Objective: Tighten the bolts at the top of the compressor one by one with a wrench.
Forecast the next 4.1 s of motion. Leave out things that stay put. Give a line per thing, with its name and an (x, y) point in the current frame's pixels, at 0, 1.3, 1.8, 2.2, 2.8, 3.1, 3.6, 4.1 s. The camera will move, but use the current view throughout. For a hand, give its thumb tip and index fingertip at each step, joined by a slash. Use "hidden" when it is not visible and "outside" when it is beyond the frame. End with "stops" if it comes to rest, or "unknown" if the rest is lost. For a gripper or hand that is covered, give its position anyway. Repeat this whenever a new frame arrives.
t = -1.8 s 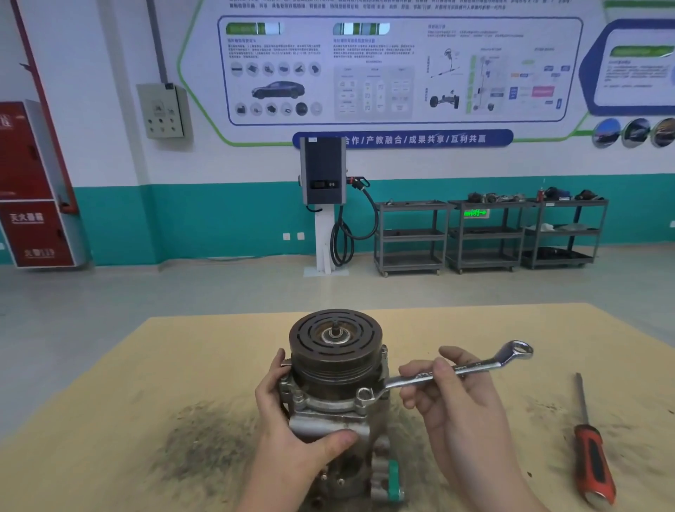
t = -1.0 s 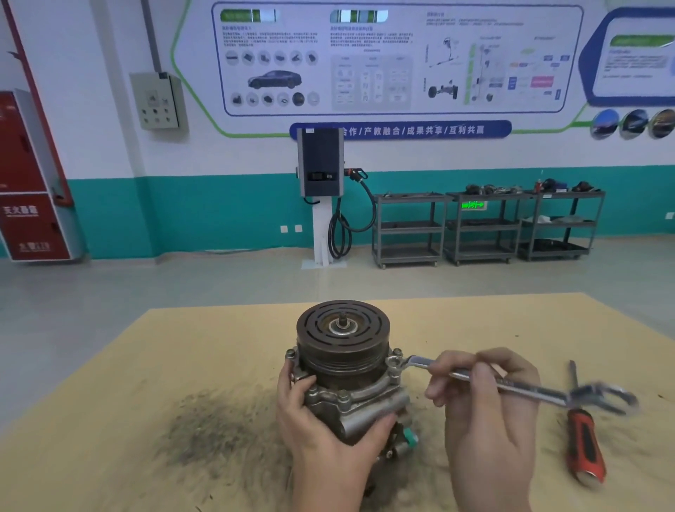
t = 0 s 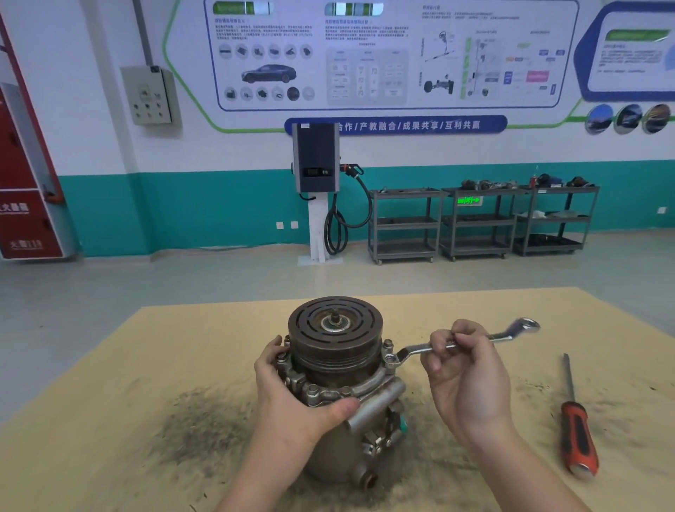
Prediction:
silver offset ring wrench: (462, 342) (449, 350) (444, 348) (490, 400) (475, 366) (485, 364) (443, 345) (489, 374)
left hand: (358, 416)/(292, 337) (353, 424)/(295, 348) (353, 418)/(290, 351) (351, 412)/(292, 357) (360, 401)/(302, 369) (300, 379)/(290, 373) (299, 387)/(293, 373) (326, 399)/(317, 403)
right hand: (452, 338)/(454, 333) (443, 346)/(445, 336) (439, 342)/(441, 332) (481, 369)/(465, 366) (465, 353)/(466, 349) (475, 354)/(477, 347) (439, 337)/(437, 330) (478, 357)/(473, 351)

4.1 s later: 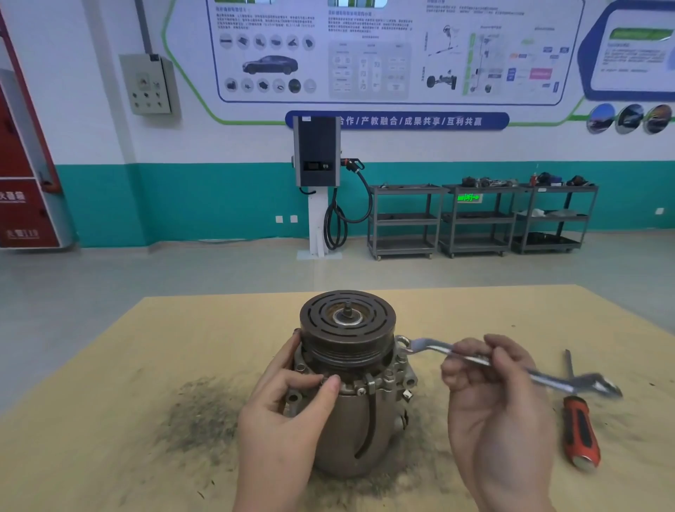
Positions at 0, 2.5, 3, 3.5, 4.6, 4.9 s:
silver offset ring wrench: (500, 365) (456, 379) (486, 368) (494, 369) (485, 328) (457, 312)
metal compressor with pulley: (349, 383) (355, 386) (373, 388) (379, 389) (361, 363) (360, 359)
left hand: (337, 389)/(328, 393) (381, 417)/(310, 315) (438, 404)/(330, 337) (400, 409)/(312, 311) (401, 366)/(318, 326) (400, 369)/(317, 320)
right hand: (488, 350)/(485, 342) (442, 363)/(442, 353) (471, 360)/(474, 350) (474, 362)/(480, 354) (474, 317)/(476, 310) (455, 295)/(448, 300)

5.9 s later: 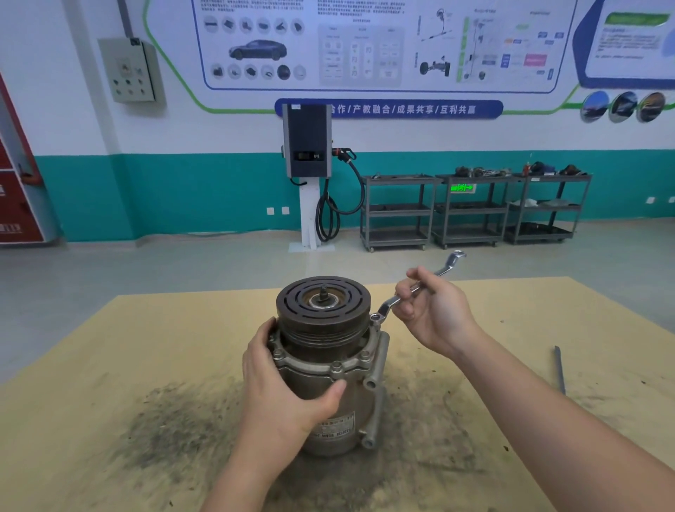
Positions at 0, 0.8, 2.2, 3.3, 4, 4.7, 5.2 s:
silver offset ring wrench: (418, 287) (429, 337) (392, 415) (440, 379) (440, 350) (483, 355) (453, 386)
metal compressor with pulley: (328, 364) (323, 368) (309, 384) (312, 377) (315, 384) stops
left hand: (345, 393)/(283, 315) (284, 344)/(273, 325) (278, 360)/(280, 363) (337, 386)/(257, 335) (296, 378)/(293, 371) (333, 418)/(271, 319) (327, 396)/(251, 331)
right hand: (416, 271)/(409, 278) (418, 320)/(411, 316) (370, 394)/(364, 387) (425, 357)/(409, 358) (435, 341)/(424, 343) (467, 341)/(464, 342) (434, 372)/(425, 377)

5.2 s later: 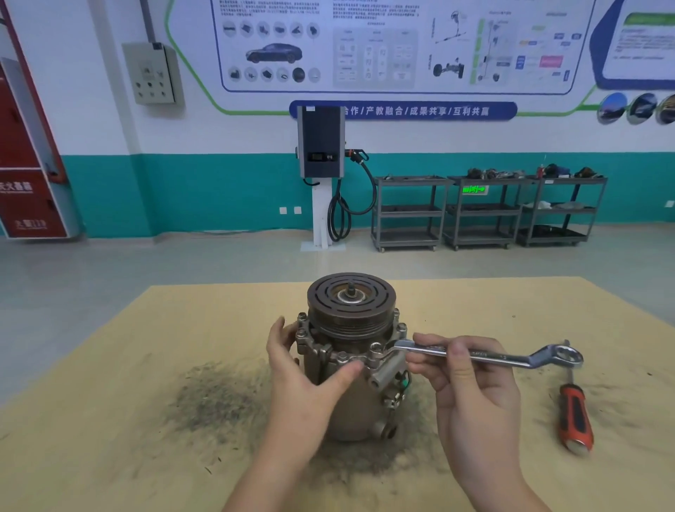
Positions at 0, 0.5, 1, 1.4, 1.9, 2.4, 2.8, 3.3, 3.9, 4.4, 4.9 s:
silver offset ring wrench: (472, 356) (469, 363) (442, 405) (483, 372) (484, 359) (481, 364) (479, 383) (424, 379) (410, 369) (452, 384) (464, 368)
left hand: (361, 365)/(291, 312) (352, 362)/(346, 361) (350, 357)/(350, 362) (350, 369)/(345, 351) (376, 348)/(325, 328) (338, 354)/(333, 344) (337, 349)/(333, 345) (307, 334)/(310, 317) (332, 327)/(327, 298) (316, 339)/(294, 317) (399, 372)/(307, 340)
right hand: (456, 345)/(448, 348) (452, 346)/(443, 354) (420, 377)/(416, 364) (461, 344)/(448, 344) (469, 345)/(456, 348) (468, 352)/(460, 353) (457, 351)/(445, 354) (398, 364)/(391, 362) (392, 354)/(381, 353) (423, 361)/(417, 357) (444, 352)/(432, 354)

